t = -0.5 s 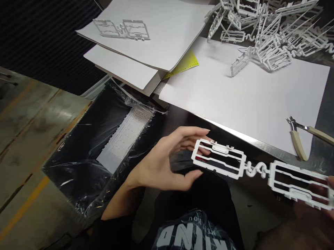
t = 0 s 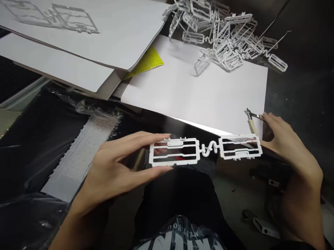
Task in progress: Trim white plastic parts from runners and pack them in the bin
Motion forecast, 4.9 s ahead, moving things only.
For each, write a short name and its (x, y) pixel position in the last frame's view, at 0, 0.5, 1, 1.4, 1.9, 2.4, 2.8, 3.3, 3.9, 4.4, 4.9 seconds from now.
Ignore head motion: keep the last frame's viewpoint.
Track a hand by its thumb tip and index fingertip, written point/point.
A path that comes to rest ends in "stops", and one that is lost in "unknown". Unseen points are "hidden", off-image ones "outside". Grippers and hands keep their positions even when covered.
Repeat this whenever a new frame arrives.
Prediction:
beige-handled cutters: (254, 122) (239, 131) (216, 144) (215, 142) (213, 141) (213, 139) (215, 127) (233, 122) (272, 121) (235, 126) (229, 125)
white plastic runner with frames: (209, 149) (199, 124) (209, 121) (210, 120) (210, 119) (210, 121) (212, 111) (219, 110) (223, 123) (214, 103) (217, 109)
left hand: (170, 165)/(171, 136) (164, 148)/(154, 119) (173, 144)/(167, 117) (174, 142)/(170, 116) (175, 141)/(171, 114) (177, 142)/(171, 115) (186, 131)/(180, 108) (175, 112)/(166, 95) (210, 129)/(227, 101) (208, 117)/(209, 92) (209, 118)/(216, 92)

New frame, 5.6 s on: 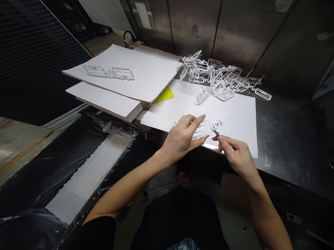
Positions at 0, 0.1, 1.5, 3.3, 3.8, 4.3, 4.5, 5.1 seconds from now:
beige-handled cutters: (218, 135) (217, 135) (277, 142) (277, 142) (273, 139) (242, 177) (236, 176) (236, 175)
white plastic runner with frames: hidden hidden hidden (225, 160) (225, 152) (218, 142) (220, 147) (221, 148)
left hand: (205, 134)/(206, 117) (203, 133)/(204, 116) (235, 145)/(237, 134) (193, 143)/(196, 151) (192, 148)/(190, 145) (180, 172)/(184, 176) (182, 176)/(183, 180) (185, 175)/(185, 179)

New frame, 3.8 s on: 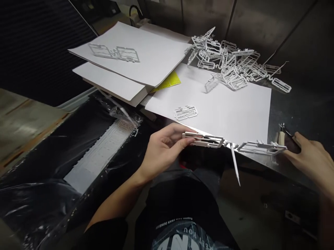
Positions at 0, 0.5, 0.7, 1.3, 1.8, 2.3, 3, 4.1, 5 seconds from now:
beige-handled cutters: (285, 136) (248, 172) (241, 170) (242, 169) (240, 169) (230, 138) (224, 105) (236, 141) (256, 127)
white plastic runner with frames: (231, 145) (225, 134) (226, 139) (228, 140) (228, 143) (220, 121) (213, 102) (222, 126) (224, 115)
left hand: (196, 137)/(194, 133) (182, 160)/(185, 164) (183, 164)/(184, 168) (186, 164)/(186, 168) (188, 164)/(187, 169) unknown
right hand: (274, 146)/(290, 134) (243, 175)/(239, 160) (230, 172)/(220, 163) (229, 169)/(219, 167) (227, 170)/(220, 170) (225, 137)/(220, 150) (219, 111)/(223, 108) (235, 142)/(226, 149) (249, 127)/(255, 123)

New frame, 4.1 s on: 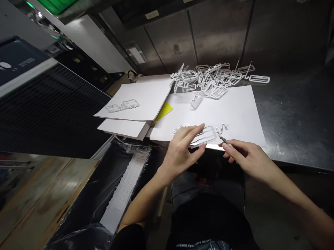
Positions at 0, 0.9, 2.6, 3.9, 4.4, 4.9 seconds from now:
beige-handled cutters: (226, 142) (248, 123) (241, 125) (241, 125) (259, 125) (218, 162)
white plastic runner with frames: (211, 133) (213, 122) hidden hidden hidden hidden
white plastic runner with frames: hidden hidden (232, 172) (223, 174) (202, 149) (204, 142)
left hand: (202, 143)/(206, 126) (187, 134)/(182, 120) (183, 160)/(186, 169) (195, 193)/(200, 178) (180, 169)/(172, 148) (185, 164)/(173, 142)
right hand: (221, 144)/(220, 153) (238, 126)/(245, 119) (284, 167)/(276, 159) unknown

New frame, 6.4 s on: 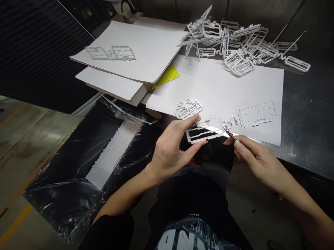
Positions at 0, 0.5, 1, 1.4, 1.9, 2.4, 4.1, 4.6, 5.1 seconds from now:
beige-handled cutters: (233, 139) (248, 133) (245, 120) (272, 130) (249, 142) (245, 131) outside hidden hidden
white plastic runner with frames: (231, 123) (232, 107) (222, 110) (227, 120) (232, 125) (226, 118) hidden hidden hidden
stack of white plastic frames: (188, 108) (189, 109) (189, 108) (189, 108) (189, 108) (189, 108) hidden outside (18, 157)
left hand: (203, 141)/(201, 117) (194, 120)/(183, 99) (209, 131)/(207, 97) (217, 133)/(218, 111) (217, 135)/(223, 112) (216, 127)/(215, 106) unknown
right hand: (233, 142)/(225, 145) (230, 132)/(235, 128) (232, 122)/(233, 117) (255, 138)/(252, 132) (241, 147)/(235, 141) (241, 134)/(236, 134) (177, 168)/(189, 133) (36, 165)/(50, 156) (38, 157)/(33, 141)

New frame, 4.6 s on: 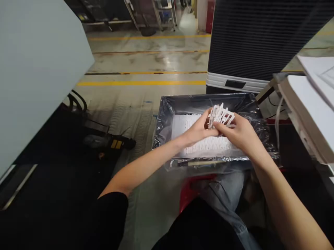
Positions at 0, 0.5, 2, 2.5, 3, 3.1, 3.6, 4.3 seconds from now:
stack of white plastic frames: (221, 117) (206, 99) hidden hidden (192, 101) (193, 103) (186, 89) (196, 97)
left hand: (222, 132)/(223, 110) (205, 89)/(219, 100) unknown
right hand: (216, 123)/(220, 122) (204, 106)/(213, 93) (185, 144)/(183, 144) (182, 148)/(178, 144) (206, 113)/(206, 115) (210, 104)/(212, 104) (202, 115)/(207, 108) (185, 132)/(185, 133)

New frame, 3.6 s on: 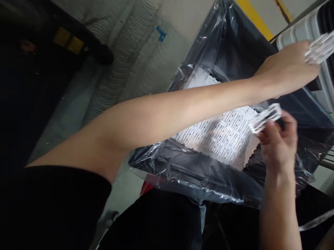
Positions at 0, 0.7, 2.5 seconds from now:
stack of white plastic frames: (320, 49) (288, 84) hidden
left hand: (322, 63)/(319, 65) (324, 46)/(313, 48) (259, 72)/(251, 91)
right hand: (259, 123)/(271, 112) (200, 111)/(199, 111) (204, 101)/(205, 99)

